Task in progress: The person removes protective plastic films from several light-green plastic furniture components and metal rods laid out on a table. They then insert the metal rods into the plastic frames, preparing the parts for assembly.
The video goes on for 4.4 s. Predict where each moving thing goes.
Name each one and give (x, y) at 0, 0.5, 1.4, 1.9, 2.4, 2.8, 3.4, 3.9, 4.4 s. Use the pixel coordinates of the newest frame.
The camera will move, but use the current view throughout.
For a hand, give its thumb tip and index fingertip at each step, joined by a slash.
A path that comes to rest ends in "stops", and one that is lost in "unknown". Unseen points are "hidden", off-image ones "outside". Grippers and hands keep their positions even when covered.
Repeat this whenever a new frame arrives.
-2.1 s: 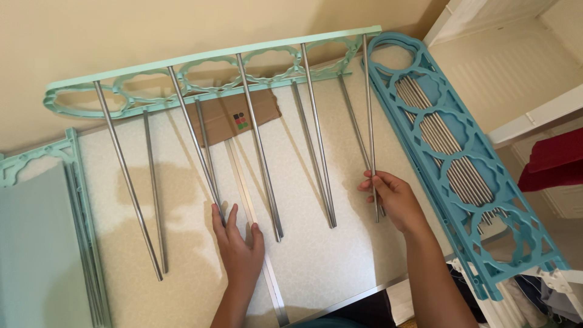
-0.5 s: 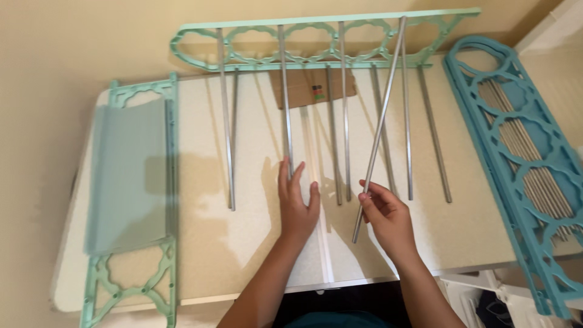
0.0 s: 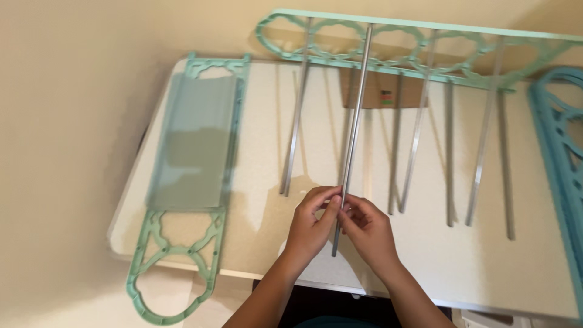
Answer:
silver metal rod: (352, 139) (268, 129) (203, 138) (203, 139) (202, 139) (202, 139) (199, 138) (196, 139) (191, 141)
left hand: (337, 197)/(342, 187) (259, 188)/(259, 180) (195, 170)/(195, 169) (197, 170)/(194, 162) (197, 168)/(196, 162) (196, 168)/(195, 162) (197, 170)/(190, 161) (197, 172)/(190, 161) (250, 174)/(246, 163)
right hand: (340, 214)/(341, 197) (287, 223)/(283, 198) (294, 221)/(290, 208) (300, 214)/(297, 204) (305, 210)/(299, 200) (303, 209)/(297, 200) (306, 205)/(300, 197) (325, 203)/(320, 194) (373, 205)/(369, 191)

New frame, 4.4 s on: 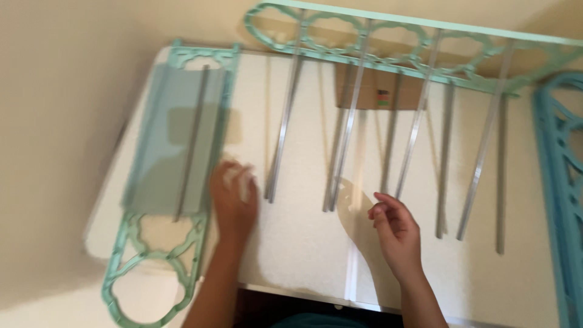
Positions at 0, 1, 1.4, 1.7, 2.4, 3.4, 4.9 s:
silver metal rod: (485, 139) (481, 150) (475, 154) (477, 153) (480, 145) (486, 149) (474, 144)
left hand: (251, 177)/(246, 165) (413, 188)/(416, 162) (471, 58)/(480, 29) (468, 51)/(450, 46) (461, 50)/(447, 47) (463, 48)/(447, 45) (465, 46)/(448, 43)
right hand: (377, 212)/(374, 197) (472, 192)/(454, 186) (465, 197)/(445, 188) (460, 199)/(441, 189) (458, 194)/(438, 193) (467, 202)/(456, 191) (448, 202)/(438, 195)

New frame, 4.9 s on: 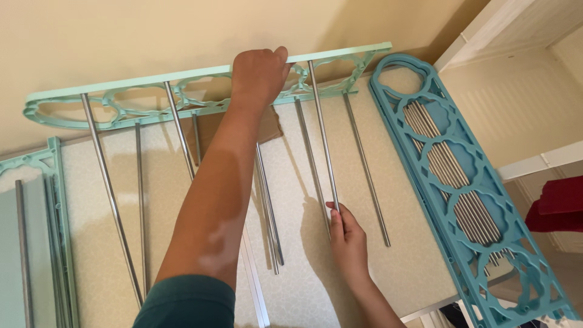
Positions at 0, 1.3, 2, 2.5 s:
silver metal rod: (327, 159) (339, 166) (319, 165) (206, 200)
left hand: (291, 64)/(276, 65) (297, 72)/(286, 47) (299, 210)/(299, 192) (212, 264)/(209, 249)
right hand: (334, 213)/(326, 207) (338, 218)/(332, 211) (306, 233)/(306, 217) (229, 284)/(224, 259)

